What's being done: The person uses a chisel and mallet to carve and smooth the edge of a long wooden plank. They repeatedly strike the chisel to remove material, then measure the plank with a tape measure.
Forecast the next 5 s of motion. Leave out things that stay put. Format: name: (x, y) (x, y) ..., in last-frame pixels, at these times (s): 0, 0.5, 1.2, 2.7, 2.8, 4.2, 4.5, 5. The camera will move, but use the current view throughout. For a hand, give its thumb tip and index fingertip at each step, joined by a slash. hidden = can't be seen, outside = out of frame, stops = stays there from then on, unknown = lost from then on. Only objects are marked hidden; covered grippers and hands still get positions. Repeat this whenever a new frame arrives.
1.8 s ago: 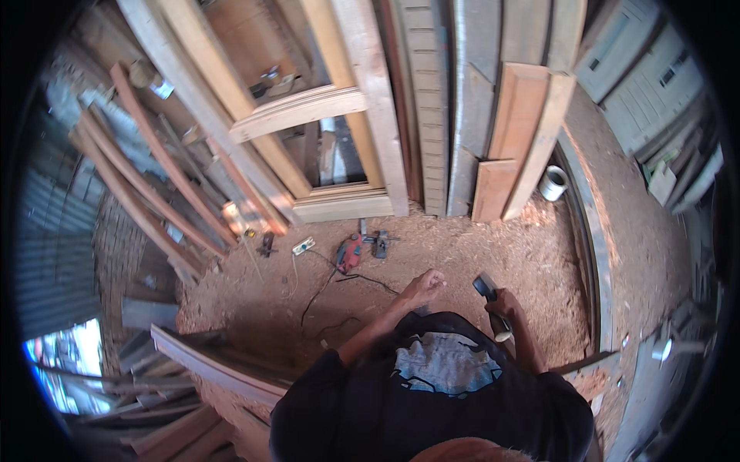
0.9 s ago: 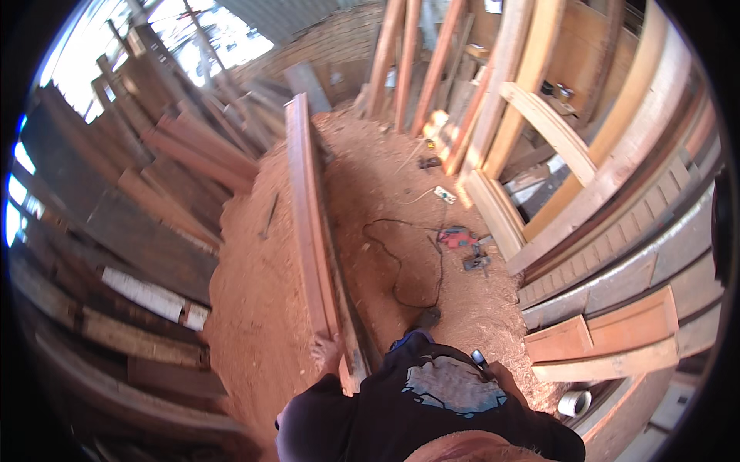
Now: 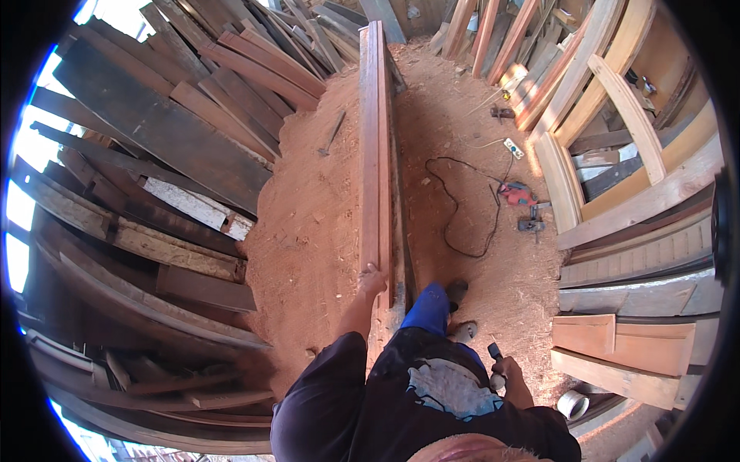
axe with dark handle: (497, 357) (484, 313) (447, 309) (377, 328) (380, 329) (368, 319) (350, 321) (356, 271)
wooden-handled chisel: (497, 380) (474, 331) (439, 333) (341, 276) stops
left hand: (383, 281)/(373, 263) (379, 283)/(368, 264) (379, 327)/(382, 319) (353, 279)/(348, 273) (354, 280)/(350, 275) (361, 279)/(357, 277) stops
right hand: (493, 369)/(499, 369) (474, 314)/(474, 317) (437, 308)/(439, 307) (365, 333)/(370, 326) (366, 334)/(372, 329) (348, 319)/(353, 317) (338, 310)/(340, 305) (363, 288)/(372, 268)

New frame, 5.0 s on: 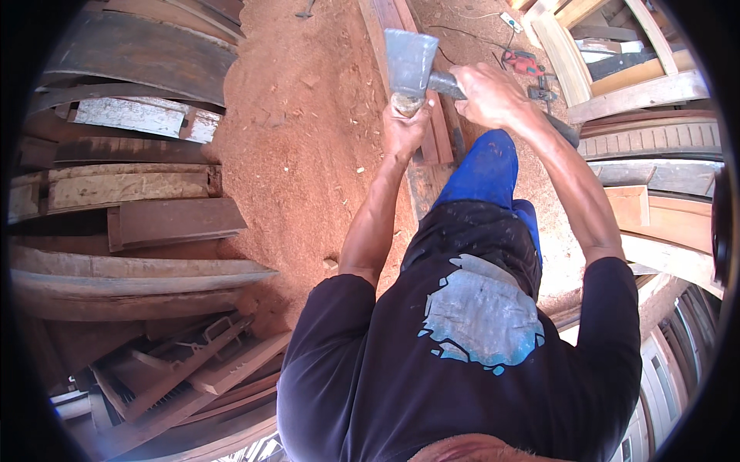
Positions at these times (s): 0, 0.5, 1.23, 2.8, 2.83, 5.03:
axe with dark handle: (439, 83) (496, 24) hidden (454, 129) (459, 128) hidden
wooden-handled chisel: (406, 106) (410, 105) (413, 109) (410, 144) (410, 143) (418, 112)
left hand: (434, 103)/(425, 103) (437, 104)/(427, 107) (436, 112)/(425, 115) (441, 156)/(432, 146) (440, 151)/(430, 142) (437, 112)/(428, 111)
right hand: (459, 105)/(464, 77) outside unknown

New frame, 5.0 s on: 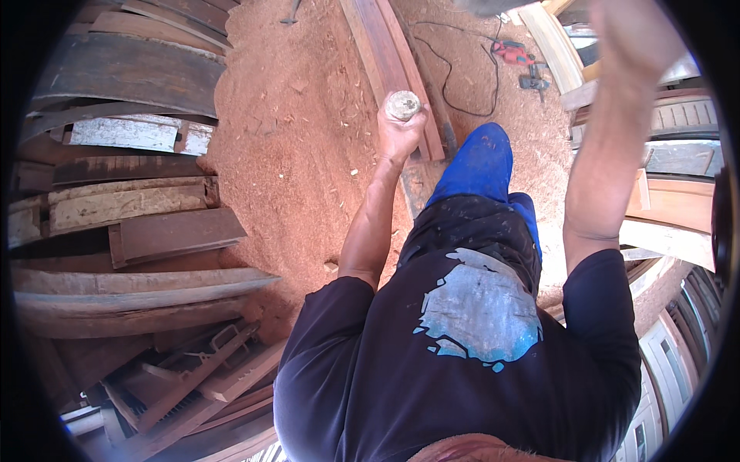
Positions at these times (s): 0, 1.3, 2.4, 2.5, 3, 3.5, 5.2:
axe with dark handle: hidden hidden (538, 82) (540, 84) (545, 88) (546, 89) (461, 55)
wooden-handled chisel: (402, 109) (418, 116) (401, 111) (402, 110) (405, 110) (412, 108) (416, 104)
left hand: (422, 107)/(413, 106) (441, 117)/(433, 117) (424, 108)/(417, 113) (425, 107)/(419, 112) (428, 106)/(422, 111) (433, 104)/(425, 105) (438, 104)/(431, 110)

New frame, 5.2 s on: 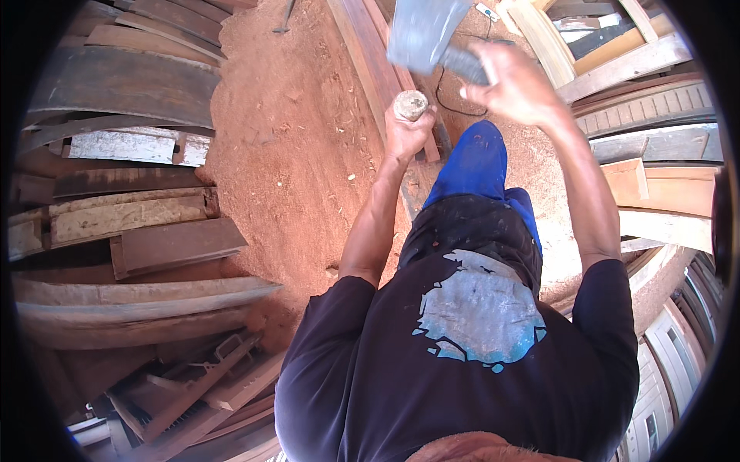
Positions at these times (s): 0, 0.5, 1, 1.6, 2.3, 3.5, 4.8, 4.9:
axe with dark handle: (451, 55) (427, 59) (459, 70) (516, 95) (570, 104) (652, 166) (685, 209) (687, 212)
wooden-handled chisel: (409, 107) (404, 109) (416, 110) (408, 120) (401, 123) (402, 122) (418, 125) (408, 123)
left hand: (431, 106)/(424, 113) (428, 111)/(421, 110) (437, 112)/(428, 120) (435, 120)/(425, 120) (432, 121)/(414, 119) (427, 120)/(416, 121) (438, 122)/(427, 121) (432, 119)/(421, 119)
right hand: (473, 87)/(476, 51) (458, 62)/(471, 46) unknown

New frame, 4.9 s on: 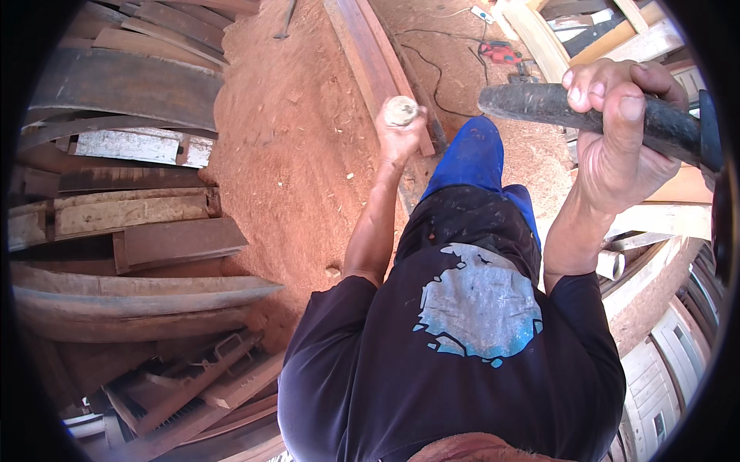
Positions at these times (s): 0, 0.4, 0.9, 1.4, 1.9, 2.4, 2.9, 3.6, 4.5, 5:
axe with dark handle: (665, 125) (665, 124) (543, 80) (511, 9) (460, 77) (510, 57) (458, 59) (422, 78) (482, 124) (486, 129)
wooden-handled chisel: (400, 113) (402, 114) (404, 117) (403, 111) (394, 133) (390, 112) (393, 110) (395, 108) (380, 111) (385, 115)
left hand: (422, 108)/(412, 108) (426, 114)/(415, 111) (426, 117)/(415, 112) (426, 110)/(420, 113) (416, 130)/(408, 127) (414, 109)/(407, 113) (416, 106)/(409, 109) (417, 108)/(411, 106) (404, 105)/(395, 110) (409, 112)/(398, 113)
right hand: (625, 106)/(636, 66) (620, 104)/(633, 62) (464, 89)/(473, 78) outside (456, 105)/(460, 82) (477, 81)/(480, 50) (444, 84)/(447, 60) (436, 101)/(440, 83) (452, 136)/(459, 125) (454, 142)/(461, 134)

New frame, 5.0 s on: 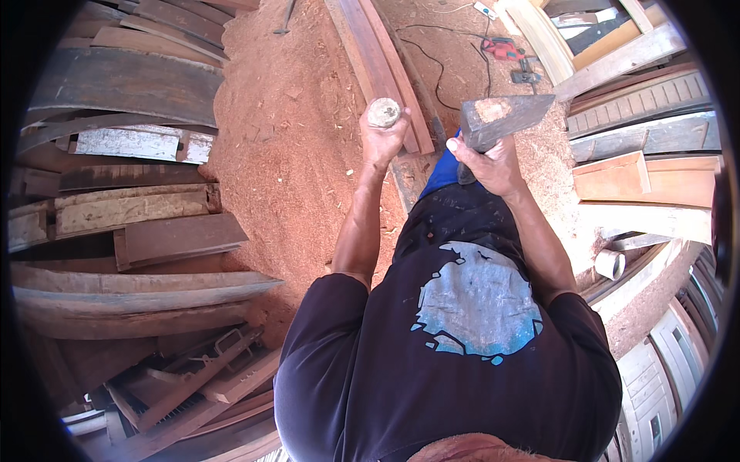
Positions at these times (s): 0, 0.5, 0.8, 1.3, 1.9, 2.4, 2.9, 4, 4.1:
axe with dark handle: (486, 131) (534, 67) (545, 57) (434, 76) (435, 95) (503, 56) (446, 89) (481, 89) (482, 88)
wooden-handled chisel: (384, 114) (395, 130) (394, 131) (395, 122) (401, 134) (394, 119) (403, 140) (390, 123) (390, 123)
left hand: (409, 111)/(397, 112) (420, 127)/(405, 124) (419, 128)/(404, 125) (419, 122)/(407, 120) (423, 140)/(415, 136) (421, 117)/(406, 113) (428, 138)/(416, 129) (418, 123)/(403, 121) (417, 123)/(403, 121)
right hand: (452, 143)/(460, 136) (462, 76)/(478, 60) (460, 59)/(479, 43) (438, 94)/(433, 65) (441, 121)/(437, 99) (468, 68)/(474, 45) (435, 109)/(436, 88) (457, 109)/(461, 89) (459, 108)/(463, 89)

